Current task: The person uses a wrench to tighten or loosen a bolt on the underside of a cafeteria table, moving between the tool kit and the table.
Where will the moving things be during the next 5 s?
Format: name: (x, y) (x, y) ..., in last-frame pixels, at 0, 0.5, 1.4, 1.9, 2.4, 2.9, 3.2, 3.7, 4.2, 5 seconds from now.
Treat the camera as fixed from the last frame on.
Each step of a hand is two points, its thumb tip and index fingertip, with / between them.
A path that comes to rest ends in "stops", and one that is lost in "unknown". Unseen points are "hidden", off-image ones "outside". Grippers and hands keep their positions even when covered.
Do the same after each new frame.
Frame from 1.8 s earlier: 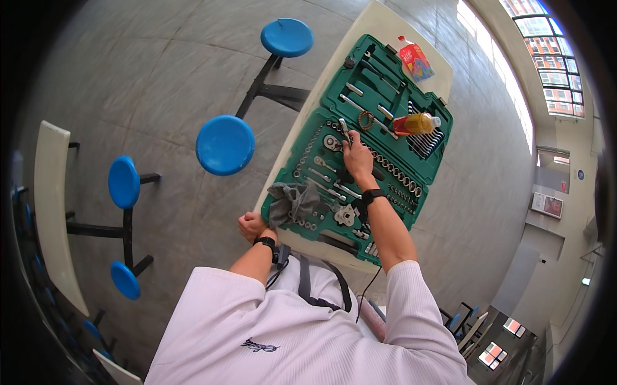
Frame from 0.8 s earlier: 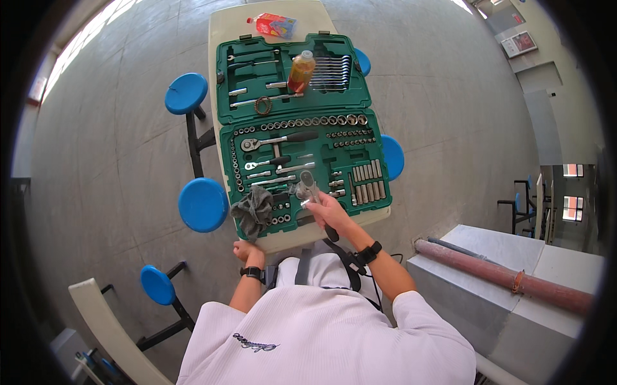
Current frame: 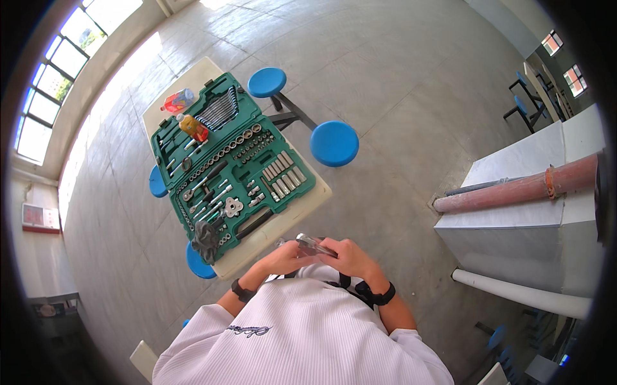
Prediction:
ratchet wrench with black handle: (326, 251) (393, 245) (407, 163) (381, 108) (348, 74) (319, 88) (318, 96) (308, 114) (296, 117) (293, 111)
small chrome socket: (309, 234) (358, 239) (364, 160) (341, 129) hidden hidden hidden hidden (299, 125) hidden
left hand: (315, 261)/(320, 250) (362, 245)/(362, 239) (373, 158)/(374, 162) (351, 128)/(345, 128) (313, 93)/(311, 98) (308, 101)/(304, 103) (312, 110)/(311, 115) (304, 119)/(302, 120) (303, 123)/(298, 123) (302, 61)/(298, 66)
right hand: (320, 257)/(322, 250) (386, 247)/(382, 244) (402, 167)/(404, 165) (381, 108)/(381, 111) (344, 72)/(348, 78) (316, 86)/(321, 89) (314, 94)/(321, 98) (305, 113)/(311, 117) (294, 115)/(299, 117) (290, 108)/(296, 113)

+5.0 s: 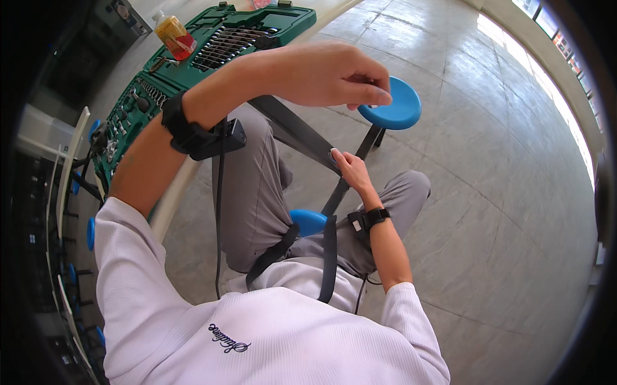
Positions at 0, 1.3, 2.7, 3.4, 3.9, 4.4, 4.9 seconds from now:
ratchet wrench with black handle: (338, 161) (353, 156) (365, 147) (366, 146) (369, 151) (371, 154) (373, 146)
left hand: (387, 102)/(374, 103) (410, 106)/(412, 110) (361, 129)/(368, 126) (373, 121)/(369, 129) (377, 123)/(374, 133) (381, 133)/(378, 137) (366, 127)/(370, 126)
right hand: (337, 153)/(342, 167) (350, 144)/(351, 145) (382, 132)/(369, 133) (385, 131)/(371, 135) (391, 135)/(376, 136) (394, 138)/(378, 139) (397, 130)/(378, 137)

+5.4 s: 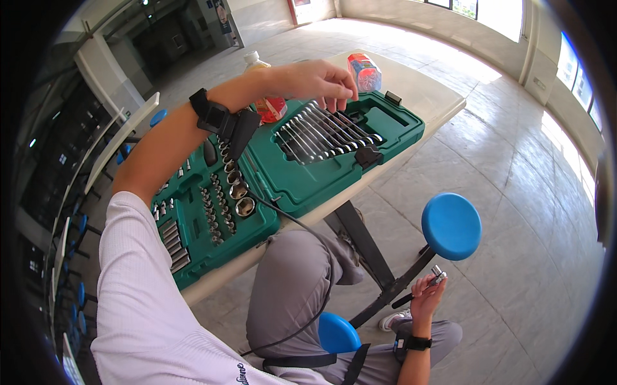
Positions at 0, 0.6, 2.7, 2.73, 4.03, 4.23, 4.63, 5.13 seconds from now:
ratchet wrench with black handle: (419, 290) (419, 290) (409, 291) (408, 293) (314, 305) (306, 320) (310, 315) (378, 309)
small chrome socket: (436, 270) (435, 270) (410, 272) (410, 273) hidden hidden hidden (406, 296)
silver combination wrench: hidden hidden (495, 188) (504, 195) (544, 207) (518, 185) (488, 202) (549, 297)
left hand: (351, 97)/(352, 104) (319, 151)/(324, 150) (495, 189)/(471, 176) (505, 192)/(480, 179) (547, 229)/(524, 220) (524, 203)/(503, 204) (561, 197)/(543, 200) unknown
right hand: (449, 278)/(430, 281) (447, 277)/(431, 279) (404, 278)/(407, 281) (403, 278)/(406, 281) (275, 294)/(282, 297) (265, 325)/(270, 326) (281, 307)/(285, 310) (421, 280)/(412, 284)

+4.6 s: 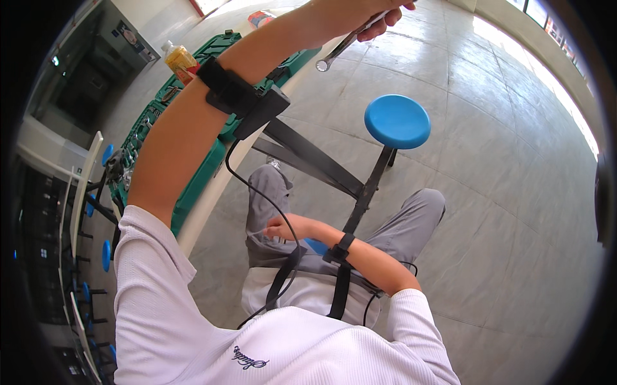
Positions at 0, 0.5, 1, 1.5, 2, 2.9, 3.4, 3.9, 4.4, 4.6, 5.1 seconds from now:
ratchet wrench with black handle: (294, 236) (345, 196) (379, 203) (387, 208) (375, 211) (374, 194) (368, 179) (403, 156) (366, 181) (349, 194) (337, 212)
small chrome socket: hidden (364, 173) (403, 187) (406, 187) (386, 191) (396, 178) (396, 169) (407, 124) (365, 152) (362, 162) (356, 185)
silver combination wrench: (355, 36) (441, 47) (425, 94) (390, 124) (370, 171) (368, 186) (371, 192) (376, 183) (381, 174) (388, 179) (393, 189)
left hand: outside/(409, 15) outside (452, 52)/(448, 62) (412, 108)/(408, 111) (386, 158)/(381, 161) (383, 178)/(378, 179) (382, 188)/(380, 188) (421, 149)/(414, 150) (376, 163)/(372, 162) (357, 186)/(350, 180) (347, 196)/(348, 202)
right hand: (263, 238)/(270, 242) (370, 151)/(363, 158) (407, 173)/(401, 177) (417, 179)/(412, 186) (390, 184)/(387, 190) (403, 173)/(396, 176) (409, 165)/(394, 164) (418, 154)/(403, 143) (387, 176)/(385, 190) (391, 182)/(391, 193) (393, 197)/(392, 202)

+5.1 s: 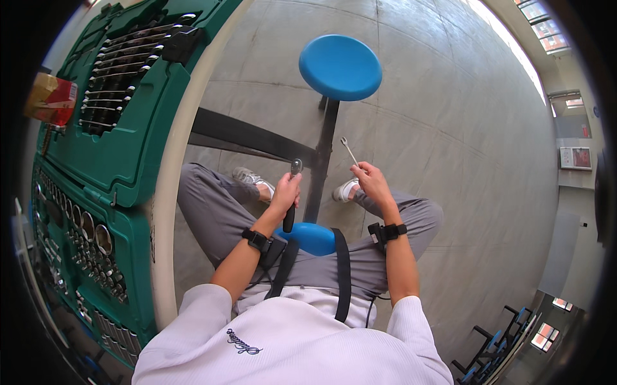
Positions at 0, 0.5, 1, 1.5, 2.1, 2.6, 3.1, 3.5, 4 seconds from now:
ratchet wrench with black handle: (292, 194) (294, 198) (299, 194) (314, 184) (354, 187) (342, 194) (337, 195) (342, 190) (347, 192)
small chrome socket: (307, 158) (300, 175) (301, 160) (306, 156) (333, 171) (326, 177) (325, 173) (326, 168) (329, 172)
silver combination wrench: (353, 158) (344, 172) hidden hidden (287, 181) (290, 183) (289, 193) (288, 194) (295, 196)
left hand: (300, 175)/(301, 179) (295, 179)/(306, 187) (295, 174)/(306, 179) (308, 177)/(314, 172) (287, 188)/(287, 174) (290, 193)/(292, 179) (295, 187)/(294, 178) (294, 187)/(293, 180) (300, 186)/(298, 181)
right hand: (355, 167)/(352, 171) (345, 177)/(346, 182) (305, 196)/(305, 192) (315, 187)/(318, 182) (344, 181)/(343, 179) (338, 188)/(336, 187) (332, 189)/(335, 177) (335, 172)/(335, 181) (341, 174)/(340, 184)

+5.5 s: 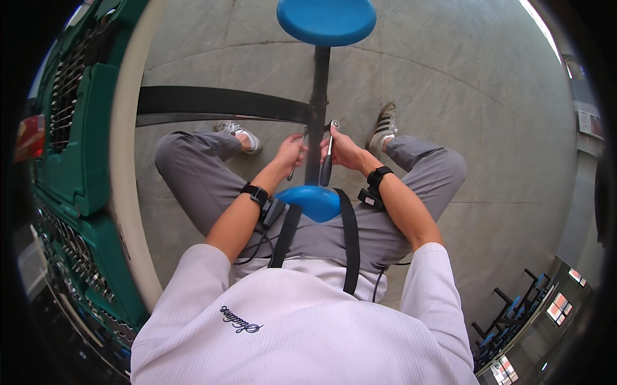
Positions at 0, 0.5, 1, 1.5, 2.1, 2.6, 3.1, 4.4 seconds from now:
ratchet wrench with black handle: (329, 153) (336, 156) (334, 155) (336, 154) (337, 155) (335, 156) (334, 156) (346, 114)
small chrome socket: (328, 127) (328, 129) (329, 128) (330, 128) (330, 128) (328, 129) (327, 128) (335, 85)
silver combination wrench: (298, 155) (296, 154) (296, 153) (303, 139) (305, 144) (305, 144) (301, 152) (290, 119)
left hand: (301, 144)/(302, 136) (300, 142)/(301, 137) (301, 143)/(300, 136) (307, 149)/(305, 133) (303, 153)/(308, 132) (303, 148)/(308, 141) (307, 135)/(308, 144) (290, 122)/(291, 126)
right hand: (333, 127)/(322, 146) (337, 130)/(327, 145) (334, 130)/(329, 142) (334, 130)/(331, 140) (334, 131)/(332, 141) (333, 131)/(331, 142) (331, 130)/(331, 142) (330, 93)/(333, 93)

